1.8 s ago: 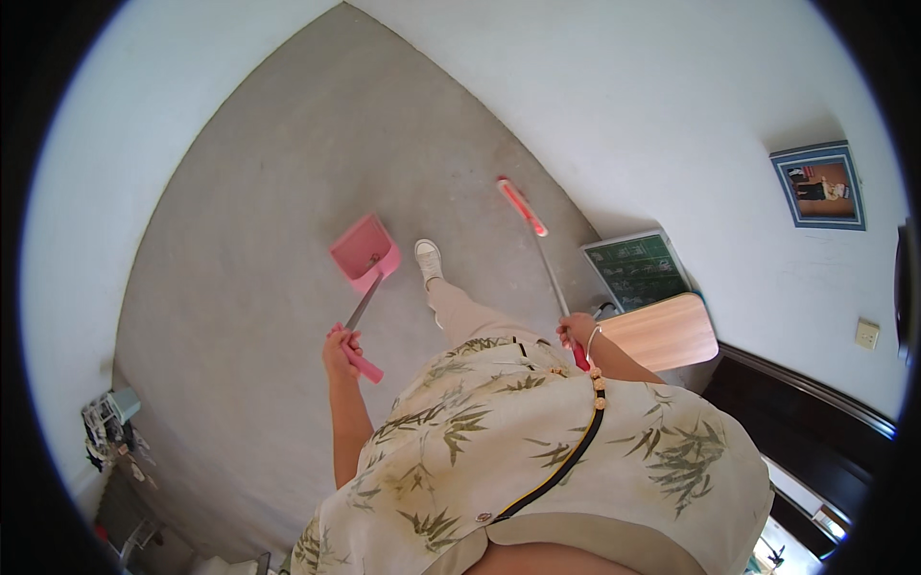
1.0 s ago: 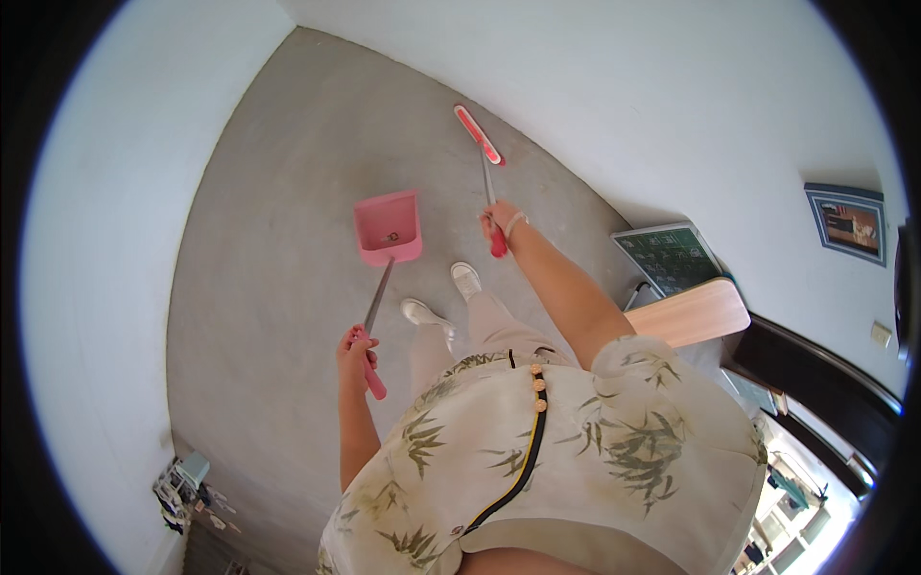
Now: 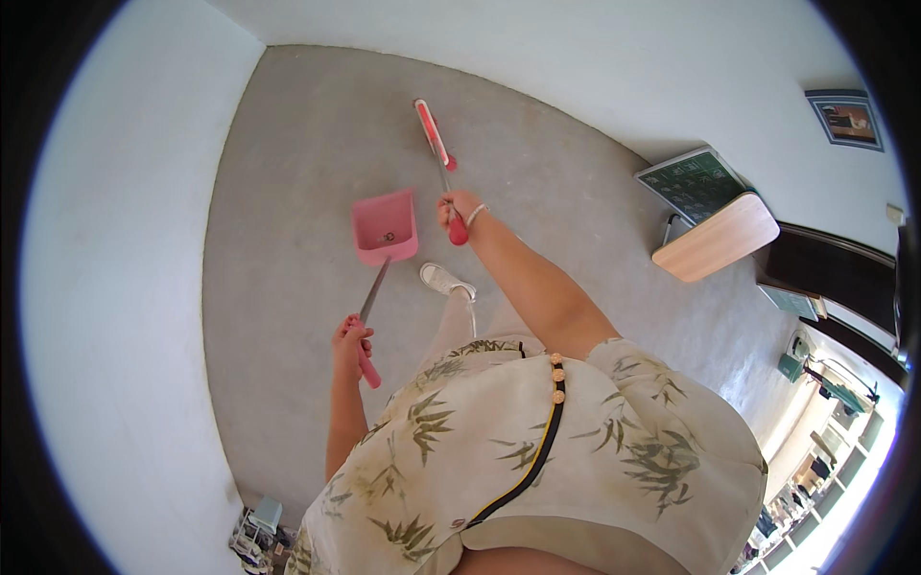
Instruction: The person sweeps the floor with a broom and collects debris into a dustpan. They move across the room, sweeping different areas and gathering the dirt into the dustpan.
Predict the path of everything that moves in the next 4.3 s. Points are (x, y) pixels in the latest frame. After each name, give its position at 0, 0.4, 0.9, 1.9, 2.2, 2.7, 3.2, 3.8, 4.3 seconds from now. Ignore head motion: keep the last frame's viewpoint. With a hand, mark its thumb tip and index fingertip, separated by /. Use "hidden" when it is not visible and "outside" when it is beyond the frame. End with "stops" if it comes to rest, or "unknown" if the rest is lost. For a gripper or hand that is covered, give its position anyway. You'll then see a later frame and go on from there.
red broom with metal handle: (443, 175) (535, 221) (446, 178) (523, 139) (488, 162) (491, 135) (450, 96) (433, 152) (500, 116)
pink long-handled dustpan: (386, 239) (375, 226) (367, 226) (385, 216) (358, 234) (329, 188) stops
left hand: (359, 328)/(358, 315) (350, 317)/(349, 305) (345, 314)/(342, 302) (351, 371)/(347, 357) (356, 361)/(351, 348) (313, 329)/(309, 314) (309, 300)/(310, 287) (306, 306)/(305, 290) (310, 297)/(311, 284)
right hand: (443, 196)/(445, 204) (519, 247)/(521, 253) (458, 201)/(460, 208) (476, 213)/(476, 212) (518, 233)/(519, 215) (464, 153)/(467, 156) (461, 132)/(466, 143) (421, 166)/(426, 168) (496, 143)/(497, 153)

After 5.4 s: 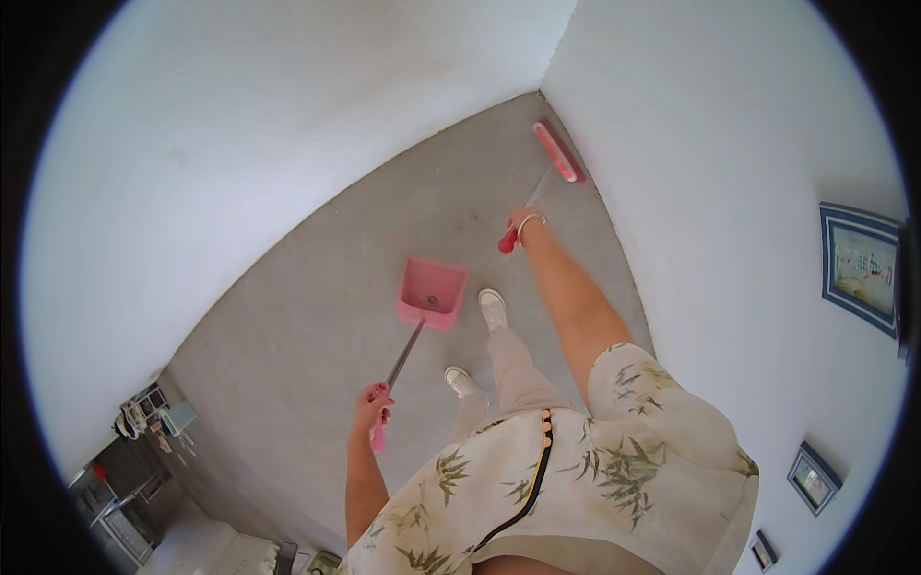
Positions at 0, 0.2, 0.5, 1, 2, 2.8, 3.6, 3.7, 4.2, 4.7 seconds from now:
red broom with metal handle: (538, 187) (502, 214) (521, 167) (476, 232) (554, 275) (459, 283) (426, 269) (432, 259) (472, 250) (437, 285)
pink long-handled dustpan: (430, 300) (424, 298) (416, 298) (418, 300) (428, 313) (403, 334) (389, 328) (386, 326) (375, 336) (372, 353)
right hand: (507, 220)/(508, 226) (500, 259)/(502, 256) (508, 198)/(509, 199) (501, 286)/(501, 271) (554, 325)/(560, 314) (454, 302)/(454, 306) (449, 299)/(450, 287) (463, 296)/(465, 279) (465, 278)/(466, 279) (465, 297)/(470, 303)

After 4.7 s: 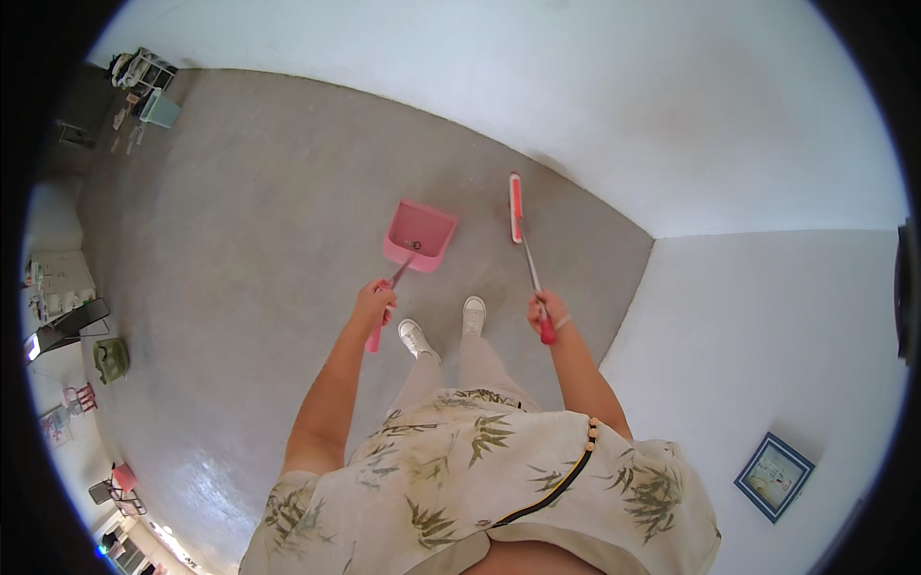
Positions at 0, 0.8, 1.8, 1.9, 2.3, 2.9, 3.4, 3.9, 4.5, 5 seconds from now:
red broom with metal handle: (528, 256) (507, 289) (519, 266) (532, 284) (448, 265) (523, 216) (454, 186) (463, 179) (363, 126) (408, 151)
pink long-handled dustpan: (419, 243) (407, 248) (408, 244) (406, 240) (367, 221) (348, 179) (347, 169) (333, 165) (322, 165) (328, 160)
left hand: (394, 294)/(393, 289) (379, 251)/(374, 260) (359, 263)/(359, 268) (346, 259)/(347, 262) (300, 246)/(305, 244) (287, 203)/(290, 201) (289, 203)/(290, 200) (294, 202)/(296, 199) (297, 205)/(297, 204) (296, 208)/(296, 207)
right hand: (536, 290)/(537, 300) (501, 310)/(503, 315) (519, 290)/(518, 297) (521, 303)/(520, 308) (435, 266)/(435, 268) (504, 222)/(501, 224) (435, 220)/(437, 217) (440, 194)/(441, 193) (371, 160)/(372, 156) (431, 188)/(431, 177)

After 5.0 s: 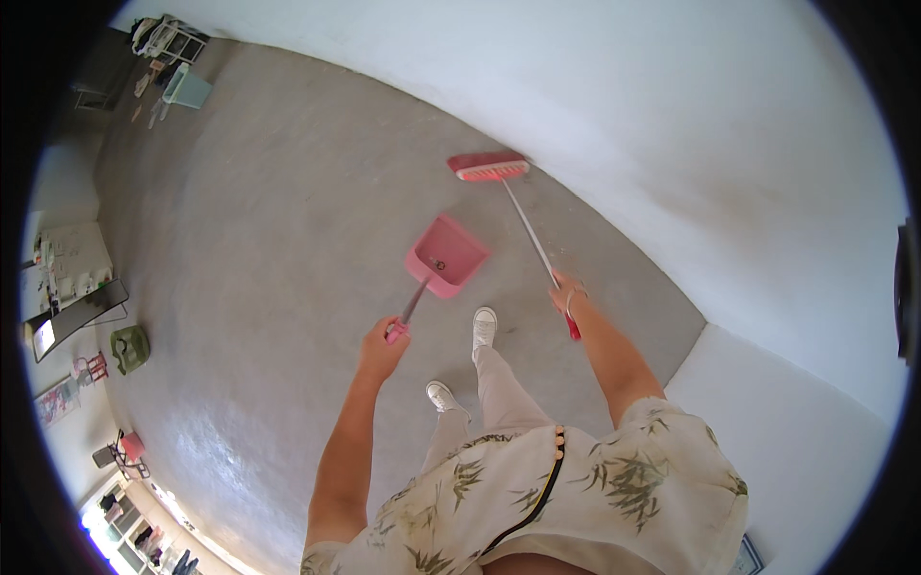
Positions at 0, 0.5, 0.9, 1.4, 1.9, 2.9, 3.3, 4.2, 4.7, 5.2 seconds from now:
red broom with metal handle: (528, 230) (509, 228) (565, 246) (603, 341) (626, 334) (589, 353) (604, 318) (557, 375) (560, 306) (577, 393)
pink long-handled dustpan: (443, 263) (453, 267) (454, 275) (450, 319) (476, 370) (525, 380) (523, 401) (509, 453) (523, 441) (518, 455)
left hand: (405, 336)/(400, 323) (407, 333)/(401, 321) (407, 336)/(401, 324) (417, 377)/(410, 358) (424, 445)/(418, 425) (493, 450)/(487, 434) (493, 471)/(486, 456) (488, 510)/(481, 497) (514, 507)/(505, 495) (518, 515)/(509, 504)
right hand: (553, 291)/(551, 271) (537, 298)/(535, 278) (593, 312)/(591, 295) (606, 401)/(613, 384) (589, 349)/(591, 348) (612, 409)/(610, 390) (596, 360)/(596, 356) (545, 385)/(545, 387) (571, 346)/(569, 337) (617, 435)/(614, 417)

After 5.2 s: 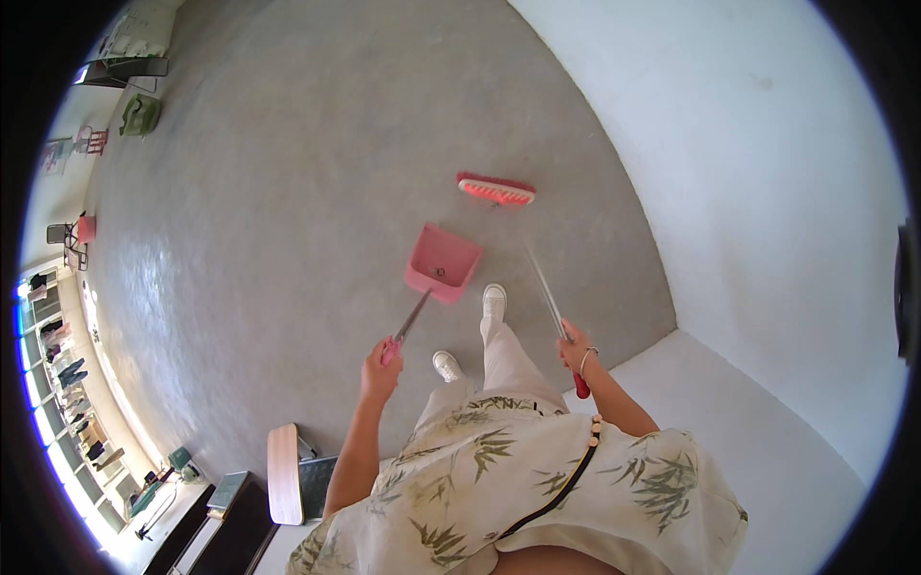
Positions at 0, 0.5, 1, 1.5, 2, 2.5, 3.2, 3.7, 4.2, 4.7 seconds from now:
red broom with metal handle: (535, 262) (549, 244) (438, 298) (458, 255) (415, 194) (412, 249) (379, 337) (399, 276) (295, 318) (340, 274)
pink long-handled dustpan: (440, 270) (408, 307) (361, 347) (359, 334) (344, 330) (325, 358) (309, 392) (284, 333) (189, 285) (195, 297)
left hand: (398, 357)/(394, 341) (366, 398)/(362, 380) (342, 421)/(340, 405) (341, 425)/(338, 409) (331, 429)/(329, 417) (332, 449)/(329, 439) (310, 456)/(309, 450) (276, 412)/(277, 406) (203, 376)/(202, 367) (204, 380)/(203, 372)
right hand: (560, 339)/(564, 318) (535, 279)/(535, 275) (444, 343)/(446, 337) (468, 304)/(468, 295) (425, 237)/(430, 221) (466, 281)/(458, 262) (421, 353)/(427, 352) (426, 311)/(429, 307) (333, 324)/(338, 334) (365, 297)/(371, 294)

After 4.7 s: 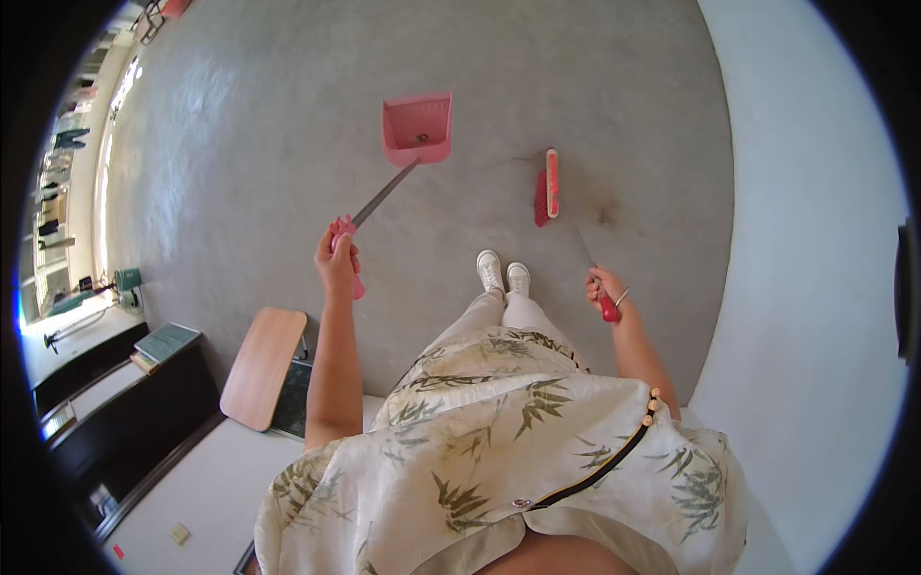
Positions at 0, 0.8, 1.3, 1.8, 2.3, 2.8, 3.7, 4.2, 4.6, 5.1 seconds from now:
red broom with metal handle: (576, 234) (402, 180) (432, 82) (285, 148) (382, 79) (437, 57) (398, 52) (284, 78) (348, 52) (423, 34)
pink long-handled dustpan: (417, 138) (275, 240) (244, 237) (262, 204) (267, 188) (267, 180) (264, 116) (276, 89) (284, 87) (278, 96)
left hand: (347, 235)/(346, 225) (261, 330)/(261, 323) (246, 313)/(246, 303) (258, 275)/(259, 270) (259, 258)/(263, 259) (256, 242)/(261, 246) (243, 161)/(249, 165) (239, 150)/(243, 156) (237, 150)/(241, 158) (243, 137)/(248, 144)
right hand: (591, 268)/(593, 269) (486, 196)/(509, 199) (490, 89)/(518, 89) (330, 140)/(349, 135) (440, 66)/(459, 62) (495, 77)/(511, 89) (440, 70)/(462, 75) (319, 75)/(334, 77) (395, 48)/(411, 49) (464, 62)/(486, 70)

